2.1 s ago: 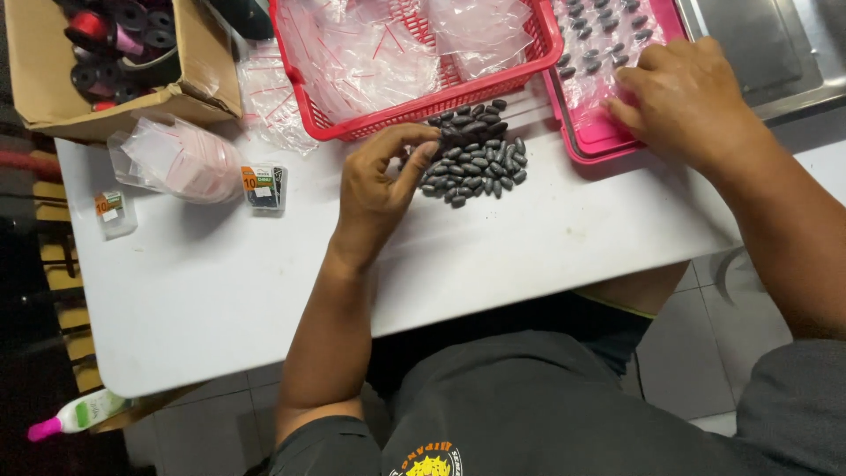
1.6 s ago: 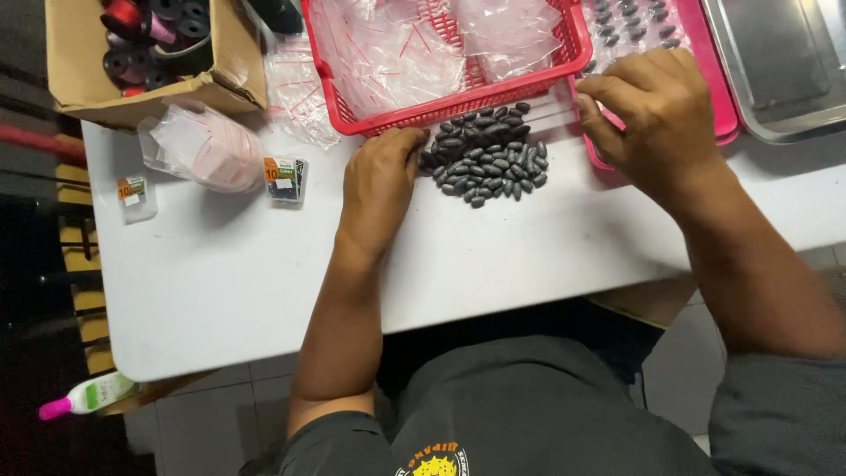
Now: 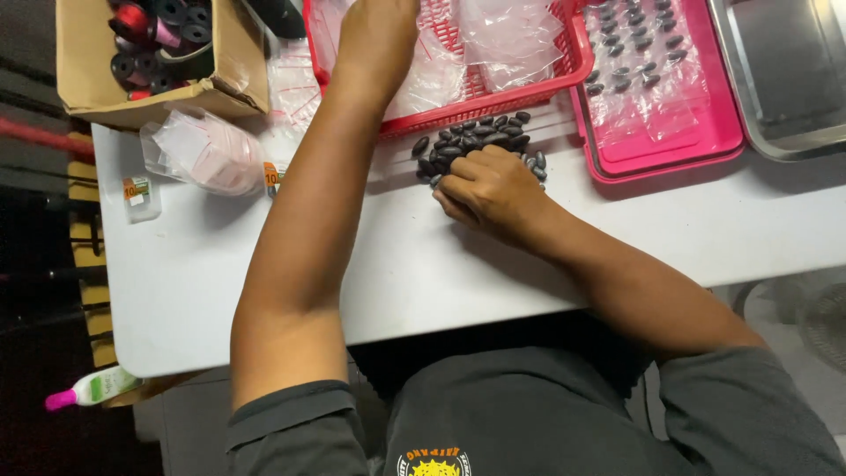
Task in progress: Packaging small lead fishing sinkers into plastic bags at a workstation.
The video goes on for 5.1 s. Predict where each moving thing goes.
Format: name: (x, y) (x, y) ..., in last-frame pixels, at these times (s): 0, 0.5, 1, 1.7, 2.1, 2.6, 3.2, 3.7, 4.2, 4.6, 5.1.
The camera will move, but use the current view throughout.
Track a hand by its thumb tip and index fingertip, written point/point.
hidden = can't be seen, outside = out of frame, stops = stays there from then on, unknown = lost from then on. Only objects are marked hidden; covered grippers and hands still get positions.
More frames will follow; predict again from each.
small clear zip bag: hidden hidden hidden (415, 11) (466, 138) (450, 161) (466, 154) (451, 144) (458, 149) (471, 147) (461, 149)
left hand: (389, 19)/(400, 20) (392, 28)/(409, 6) (406, 53)/(427, 35) outside/(399, 10) (472, 108)/(443, 129) (460, 126)/(458, 150) (458, 170)/(459, 164) (430, 152)/(424, 154) (436, 153)/(437, 155) (447, 159)/(444, 159) (437, 153)/(438, 171)
right hand: (434, 187)/(458, 196) (434, 192)/(449, 197) (432, 195)/(457, 198) (443, 174)/(452, 175) (481, 113)/(486, 71) (458, 146)/(462, 141) (462, 155)/(463, 108) (474, 134)/(473, 131) (478, 127)/(490, 151) (541, 95)/(493, 141) (480, 124)/(502, 159)

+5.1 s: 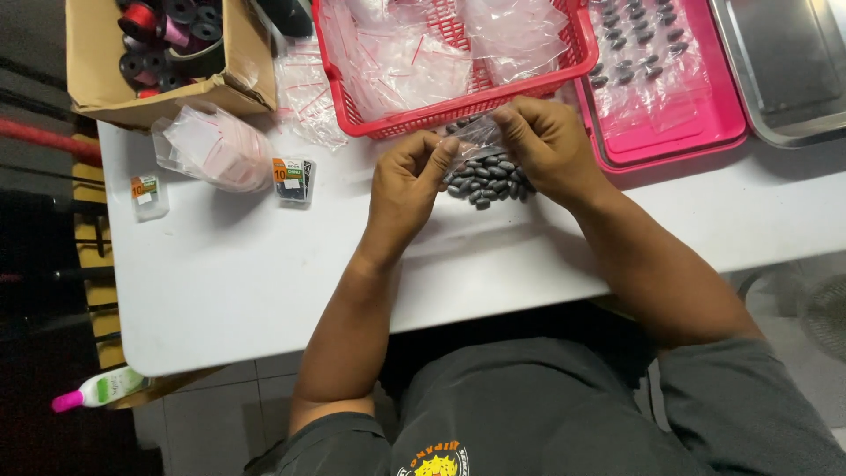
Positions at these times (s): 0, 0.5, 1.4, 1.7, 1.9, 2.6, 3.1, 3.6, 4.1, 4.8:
small clear zip bag: (476, 139) (469, 128) (473, 152) (473, 146) (474, 146) (456, 152) (462, 133) (477, 121) (469, 124) (465, 151)
left hand: (453, 142)/(453, 161) (443, 135)/(455, 144) (455, 147)/(455, 135) (468, 162)/(465, 140) (457, 145)/(454, 122) (427, 129)/(434, 133) (400, 123)/(415, 114) (441, 137)/(447, 143) (400, 128)/(420, 142) (488, 166)/(472, 114)
right hand: (495, 114)/(516, 149) (490, 130)/(504, 116) (491, 153)/(457, 162) (483, 143)/(477, 177) (489, 145)/(459, 164) (468, 184)/(435, 170) (475, 159)/(455, 148) (485, 149)/(466, 140) (488, 139)/(483, 136) (459, 175)/(470, 184)

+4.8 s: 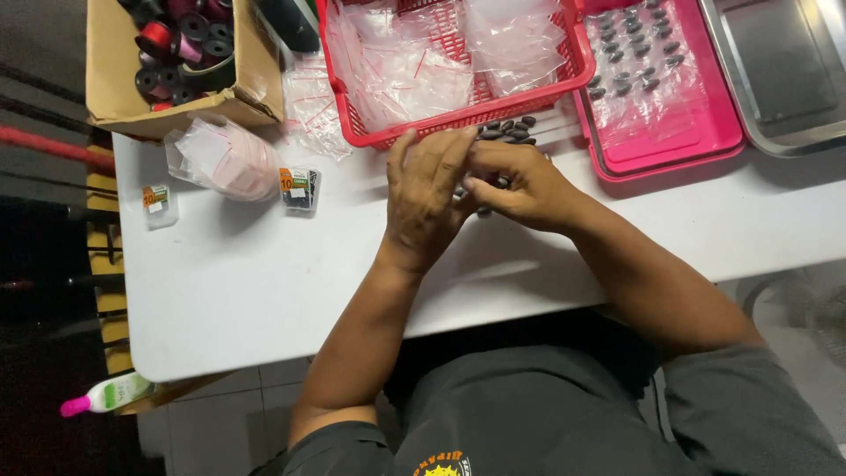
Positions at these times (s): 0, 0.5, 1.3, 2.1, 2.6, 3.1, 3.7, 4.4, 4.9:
small clear zip bag: (465, 161) (432, 157) (419, 151) (421, 154) (441, 173) (465, 187) (474, 193) (486, 152) (489, 161)
gray oval lead sinker: hidden hidden hidden hidden (514, 137) (500, 140) (479, 171) (481, 175) hidden
left hand: (488, 176)/(472, 127) (459, 159)/(433, 121) (447, 151)/(421, 115) (449, 158)/(425, 119) (419, 138)/(470, 153) (444, 145)/(495, 160) (457, 151)/(508, 174) (495, 186)/(498, 180) (502, 197)/(508, 182)
right hand: (460, 185)/(471, 193) (542, 102)/(520, 100) (491, 211)/(483, 211) (484, 219)/(480, 209) (520, 138)/(509, 122) (504, 137)/(502, 129) (490, 160)/(490, 168) (513, 138)/(504, 133) (513, 151)/(507, 147)

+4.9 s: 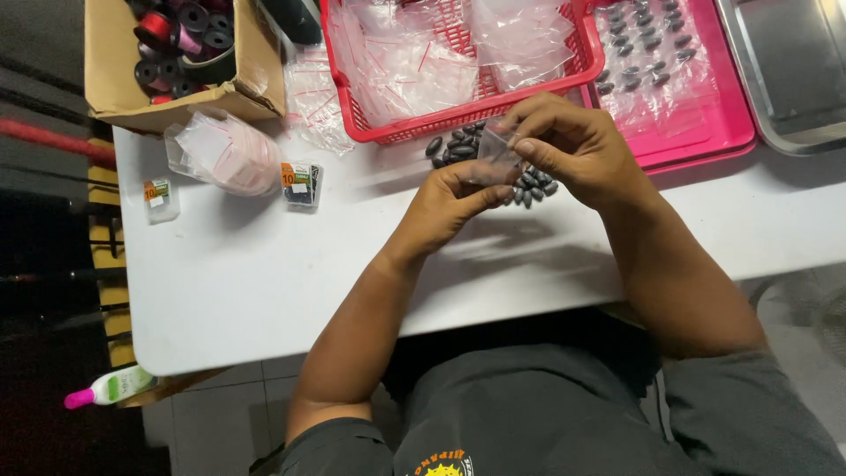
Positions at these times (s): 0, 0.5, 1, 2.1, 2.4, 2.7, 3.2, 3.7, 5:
small clear zip bag: (494, 157) (491, 169) (496, 163) (484, 140) (478, 141) (481, 144) (489, 146) (485, 134) (482, 136)
left hand: (507, 194)/(514, 179) (507, 197)/(505, 183) (499, 176)/(507, 172) (479, 151)/(485, 150) (469, 145)/(479, 158) (469, 152)/(476, 152) (476, 153)/(484, 148) (474, 150)/(481, 144) (481, 154)/(479, 142)
right hand: (519, 147)/(513, 143) (510, 158)/(506, 160) (512, 151)/(507, 150) (498, 137)/(497, 149) (487, 162)/(487, 153) (489, 158)/(490, 154) (503, 136)/(499, 126) (502, 130)/(492, 127) (501, 123)/(489, 129)

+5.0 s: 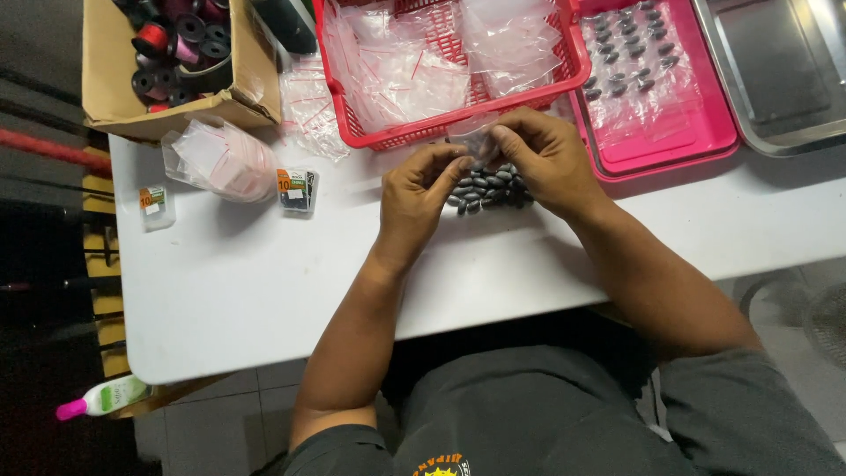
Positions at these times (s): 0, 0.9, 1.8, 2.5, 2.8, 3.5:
small clear zip bag: (473, 140) (470, 158) (473, 162) stops
right hand: (492, 127)/(480, 133) (481, 146)/(474, 142) (483, 151)/(484, 147) (477, 167)/(480, 162) (482, 162)/(485, 159) (494, 151)/(493, 148)

